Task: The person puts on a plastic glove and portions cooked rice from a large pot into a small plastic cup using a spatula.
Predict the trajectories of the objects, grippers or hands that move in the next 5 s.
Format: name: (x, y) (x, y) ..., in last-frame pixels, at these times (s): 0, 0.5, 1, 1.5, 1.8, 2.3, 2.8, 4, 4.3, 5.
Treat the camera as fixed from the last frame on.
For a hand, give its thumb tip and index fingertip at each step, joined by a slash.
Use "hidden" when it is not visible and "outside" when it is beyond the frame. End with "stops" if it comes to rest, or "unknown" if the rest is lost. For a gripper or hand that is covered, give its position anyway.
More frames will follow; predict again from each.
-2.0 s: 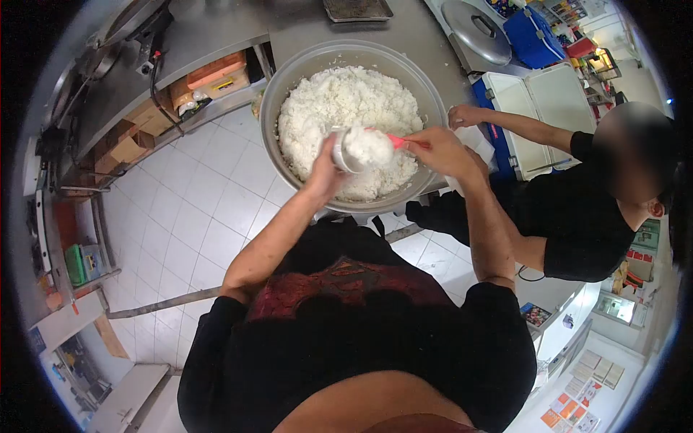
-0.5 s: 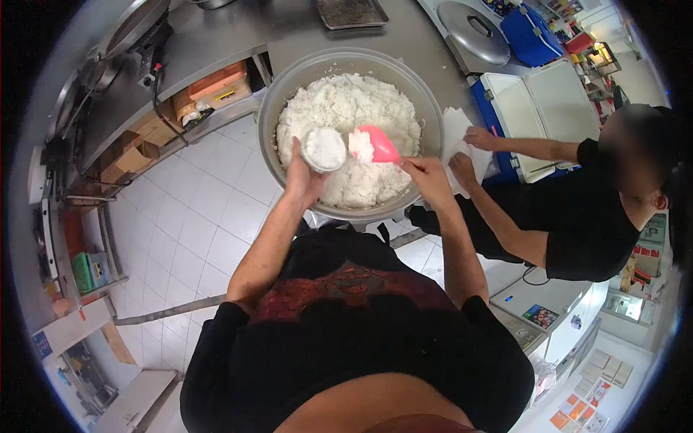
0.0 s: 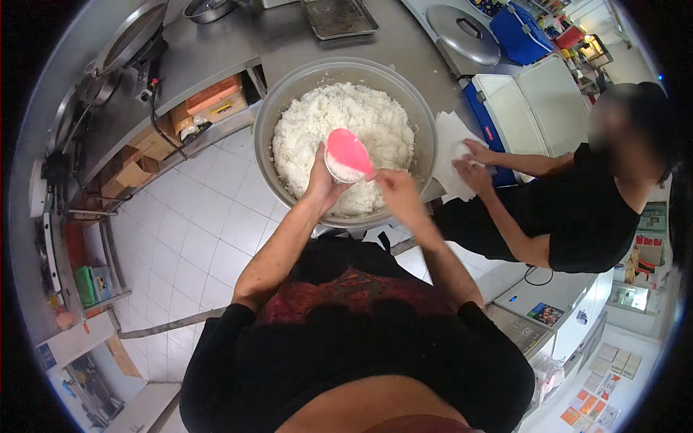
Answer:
small white plastic cup: (344, 166) (353, 157) (475, 149) (416, 153) (320, 179) (252, 191) (252, 191) (331, 151) (273, 146) (336, 145)
pink rice spatula: (351, 154) (374, 194) (374, 194) (374, 194) (374, 194) (374, 167) (344, 174) (348, 155) (357, 130) (355, 139)
left hand: (321, 143)/(350, 145) (336, 145)/(358, 144) (332, 154)/(323, 141) (351, 152)/(368, 150) (294, 167)/(325, 164) (227, 183)/(259, 172) (225, 184)/(251, 174) (313, 130)/(336, 132) (243, 136)/(275, 126) (309, 135)/(334, 134)
right hand: (378, 173)/(374, 173) (395, 167)/(391, 157) (464, 149)/(477, 143) (439, 138)/(417, 128) (381, 160)/(384, 157) (387, 171)/(393, 172) (342, 178)/(345, 182) (365, 168)/(366, 165) (368, 142)/(372, 139) (373, 162)/(372, 148)

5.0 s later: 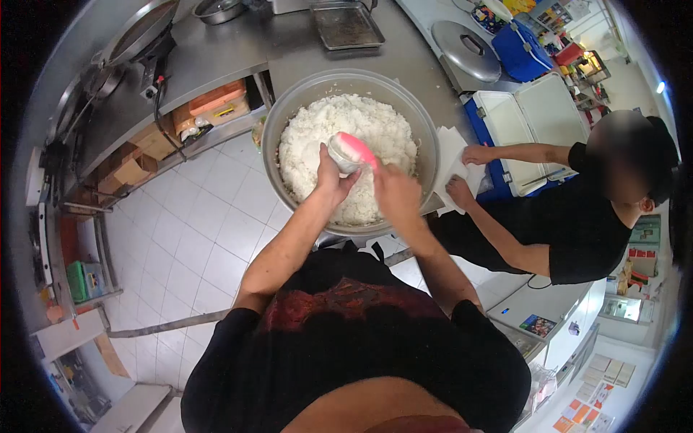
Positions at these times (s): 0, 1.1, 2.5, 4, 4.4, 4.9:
small white plastic cup: (344, 155) (333, 124) (459, 169) (316, 180) (356, 189) (249, 210)
pink rice spatula: (361, 150) (391, 173) (393, 192) stops
left hand: (319, 144)/(343, 144) (306, 120)/(316, 109) (237, 283)/(223, 266) (238, 136)/(224, 118) (236, 158)/(257, 149) (220, 205)/(258, 191)
right hand: (381, 173)/(381, 160) (415, 191)/(415, 179) (457, 178)/(467, 157) (288, 215)/(330, 158) (320, 218)/(372, 176) (462, 285)/(421, 232)

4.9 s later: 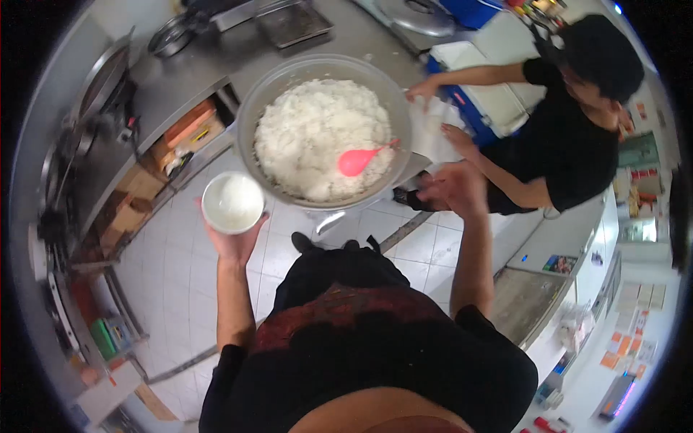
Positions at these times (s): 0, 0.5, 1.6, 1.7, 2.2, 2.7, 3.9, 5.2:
small white plastic cup: (233, 202) (440, 195) (405, 158) stops
left hand: (205, 204)/(237, 182) (378, 200)/(390, 204) (491, 294)/(488, 289) (514, 305)/(510, 303) (547, 305)/(543, 302) (590, 310)/(589, 308) (580, 323)/(583, 326) (592, 323)/(592, 322)
right hand: (453, 213)/(397, 174) (443, 198)/(452, 184) (519, 326)/(509, 326) (539, 345)/(537, 345) (582, 324)/(582, 322) (577, 323)/(576, 321) (589, 336)/(587, 337) (590, 335)/(590, 335)

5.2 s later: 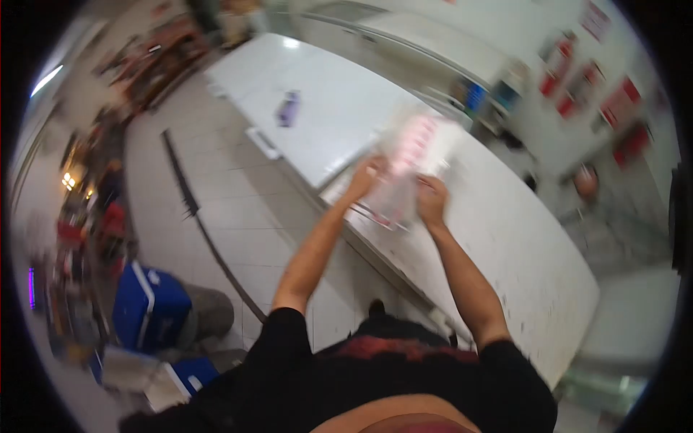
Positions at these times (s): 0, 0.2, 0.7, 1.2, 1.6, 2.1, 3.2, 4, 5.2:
clear plastic glove: (396, 195) (410, 197) (395, 365) outside outside outside (280, 429) outside outside
clear plastic glove: hidden hidden hidden hidden hidden (338, 423) (383, 212) hidden hidden
left hand: (386, 171)/(387, 162) (401, 219)/(397, 190) (379, 376)/(364, 368) outside outside outside outside outside outside
right hand: (417, 183)/(417, 180) (424, 202)/(433, 197) (413, 347)/(411, 338) outside outside (382, 420)/(378, 411) (370, 221)/(367, 201) outside outside

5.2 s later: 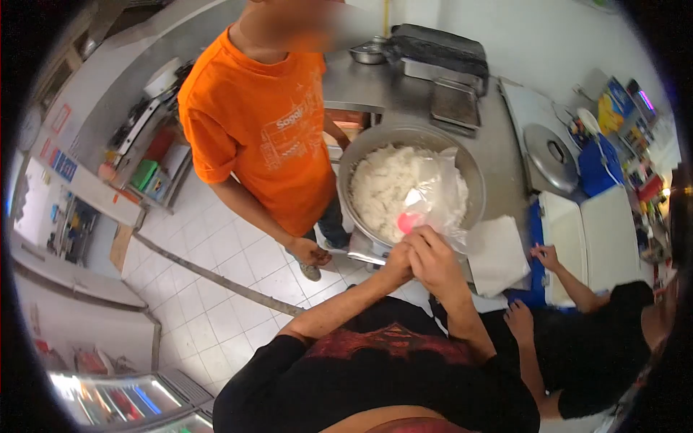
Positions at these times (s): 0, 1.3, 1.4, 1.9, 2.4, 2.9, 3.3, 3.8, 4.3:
clear plastic glove: (435, 200) (393, 181) (394, 177) (371, 172) (320, 145) (210, 92) (322, 90) (230, 106) (265, 122)
left hand: (427, 257)/(429, 247) (353, 175)/(387, 156) (356, 173)/(386, 154) (341, 164)/(364, 144) (306, 118)/(335, 101) (262, 59)/(245, 49) (344, 101)/(341, 72) (249, 106)/(244, 86) (245, 112)/(267, 105)
right hand: (414, 248)/(408, 240) (395, 229)/(392, 222) (398, 225)/(396, 218) (377, 219)/(374, 211) (345, 217)/(342, 201) (386, 191)/(388, 181) (462, 222)/(475, 218) (451, 263)/(469, 250) (442, 249)/(446, 252)

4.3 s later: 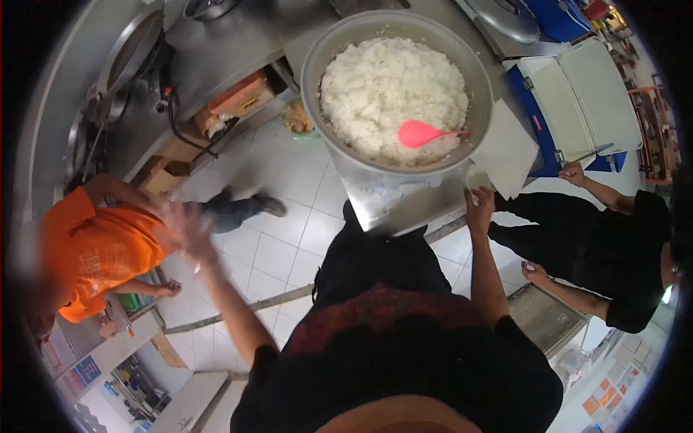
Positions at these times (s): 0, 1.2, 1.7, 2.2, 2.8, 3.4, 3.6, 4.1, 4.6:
clear plastic glove: (184, 229) (230, 260) (233, 319) (218, 315) (151, 243) outside outside (397, 338) outside
left hand: (157, 249)/(165, 207) (204, 274)/(190, 219) (209, 342)/(185, 293) (186, 294)/(211, 284) (135, 262)/(143, 221) outside outside outside/(396, 227) outside
right hand: (466, 194)/(470, 194) (307, 287)/(298, 291) (306, 327)/(300, 331) (234, 259)/(234, 274) (210, 237)/(214, 249) (277, 337)/(261, 327) outside (408, 343)/(409, 339) (587, 423)/(596, 424)

